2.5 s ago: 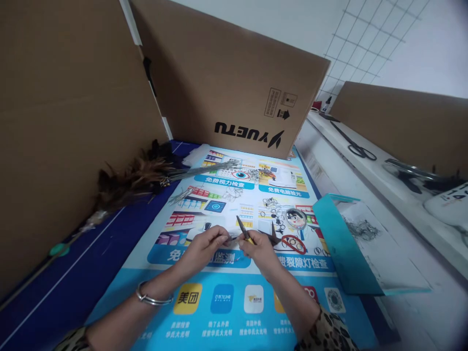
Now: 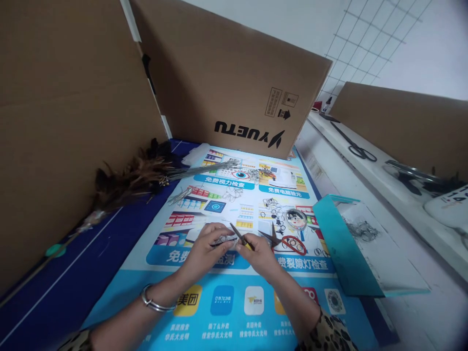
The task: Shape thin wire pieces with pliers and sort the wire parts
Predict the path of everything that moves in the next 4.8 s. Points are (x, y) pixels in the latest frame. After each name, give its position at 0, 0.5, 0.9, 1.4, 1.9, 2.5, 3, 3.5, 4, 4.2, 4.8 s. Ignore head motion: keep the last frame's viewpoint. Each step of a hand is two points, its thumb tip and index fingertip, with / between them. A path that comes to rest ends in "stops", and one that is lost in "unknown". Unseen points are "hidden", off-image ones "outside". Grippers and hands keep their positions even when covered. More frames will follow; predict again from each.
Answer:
cutting tool with yellow and red handles: (247, 245) (246, 247) (247, 245) (250, 243) (261, 240) (256, 242) (259, 242) (259, 239) (259, 240) (263, 240) (257, 246)
left hand: (231, 241)/(234, 234) (233, 243)/(235, 247) (231, 244)/(232, 247) (227, 237)/(229, 241) (223, 231)/(225, 236) (224, 234)/(228, 236) (225, 236)/(231, 233) (224, 238)/(231, 238) (228, 239)/(230, 245) stops
right hand: (240, 246)/(242, 250) (237, 249)/(241, 252) (239, 246)/(240, 250) (243, 242)/(243, 246) (261, 240)/(257, 235) (264, 242)/(261, 245) (265, 241)/(260, 245) (261, 239)/(258, 239) (257, 239)/(255, 234) (257, 239)/(255, 233) (251, 246)/(250, 242)

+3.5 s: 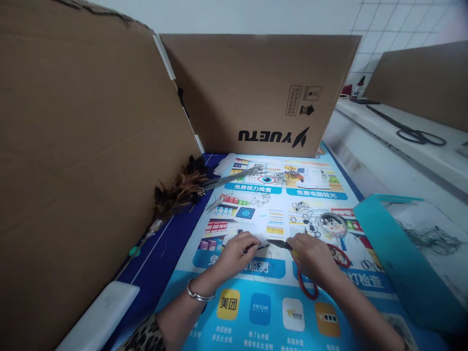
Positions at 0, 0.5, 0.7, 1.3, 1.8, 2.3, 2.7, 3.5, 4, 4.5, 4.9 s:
cutting tool with yellow and red handles: (292, 248) (292, 249) (296, 249) (290, 255) (289, 256) stops
left hand: (256, 246)/(262, 246) (260, 248)/(262, 253) (259, 244)/(260, 249) (259, 248)/(263, 252) (260, 248)/(262, 254) (261, 248)/(261, 253) (261, 248)/(260, 254) (261, 250)/(259, 258) (259, 247)/(258, 255) stops
right hand: (294, 248)/(291, 247) (289, 248)/(286, 242) (289, 247)/(287, 241) (284, 255)/(282, 250) (284, 257)/(281, 252) (284, 255)/(281, 252) (280, 259)/(280, 259) (282, 260)/(282, 258) (280, 260)/(281, 258) (282, 257)/(281, 254) (282, 256)/(282, 254)

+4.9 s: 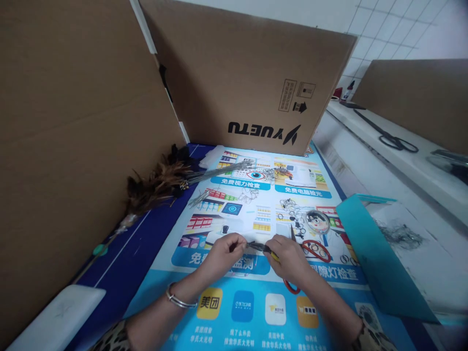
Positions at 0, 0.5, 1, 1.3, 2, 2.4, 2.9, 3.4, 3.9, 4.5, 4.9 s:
thin dark wire piece with thread: (246, 244) (247, 244) (246, 243) (248, 244) (253, 248) (253, 248) (256, 251) stops
left hand: (244, 245)/(243, 250) (243, 244)/(243, 249) (243, 239)/(244, 244) (246, 242)/(246, 247) (255, 258)/(253, 263) (254, 253)/(252, 259) (256, 260)/(260, 263) (256, 258)/(254, 263) (255, 259)/(253, 262) (255, 262)/(251, 262) (257, 258)/(252, 261)
right hand: (268, 253)/(268, 251) (268, 252)/(268, 251) (272, 249)/(271, 246) (268, 250)/(268, 248) (267, 249)/(267, 251) (266, 251)/(266, 253) (266, 254)/(269, 256) (265, 253)/(264, 255) (261, 255)/(262, 257) stops

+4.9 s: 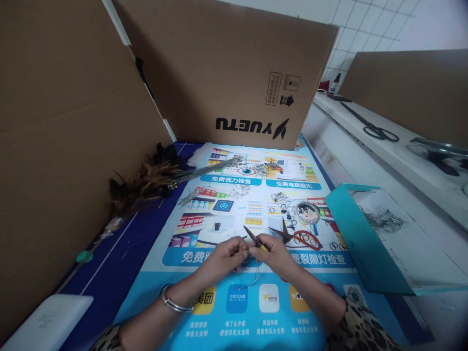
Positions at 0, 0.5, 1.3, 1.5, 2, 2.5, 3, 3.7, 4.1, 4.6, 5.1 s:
left hand: (248, 251)/(243, 255) (246, 245)/(243, 251) (247, 246)/(244, 251) (247, 246)/(244, 251) (246, 244)/(244, 250) (247, 244)/(244, 249) (245, 242)/(243, 249) (244, 240)/(243, 246) (242, 239)/(241, 243) (243, 241)/(241, 246) (242, 241)/(238, 248)

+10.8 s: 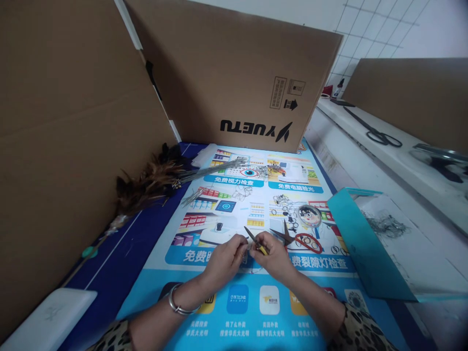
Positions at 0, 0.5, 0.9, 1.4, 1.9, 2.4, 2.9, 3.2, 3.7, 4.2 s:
left hand: (244, 246)/(246, 248) (246, 246)/(248, 247) (247, 247)/(247, 250) (251, 249)/(250, 240) (242, 239)/(244, 241) (237, 235)/(241, 236) (240, 237)/(244, 235) stops
right hand: (253, 252)/(255, 246) (252, 253)/(255, 248) (254, 252)/(255, 247) (257, 248)/(256, 245) (259, 246)/(257, 241) (261, 248)/(261, 242) (261, 250)/(261, 249) (260, 252)/(263, 253) stops

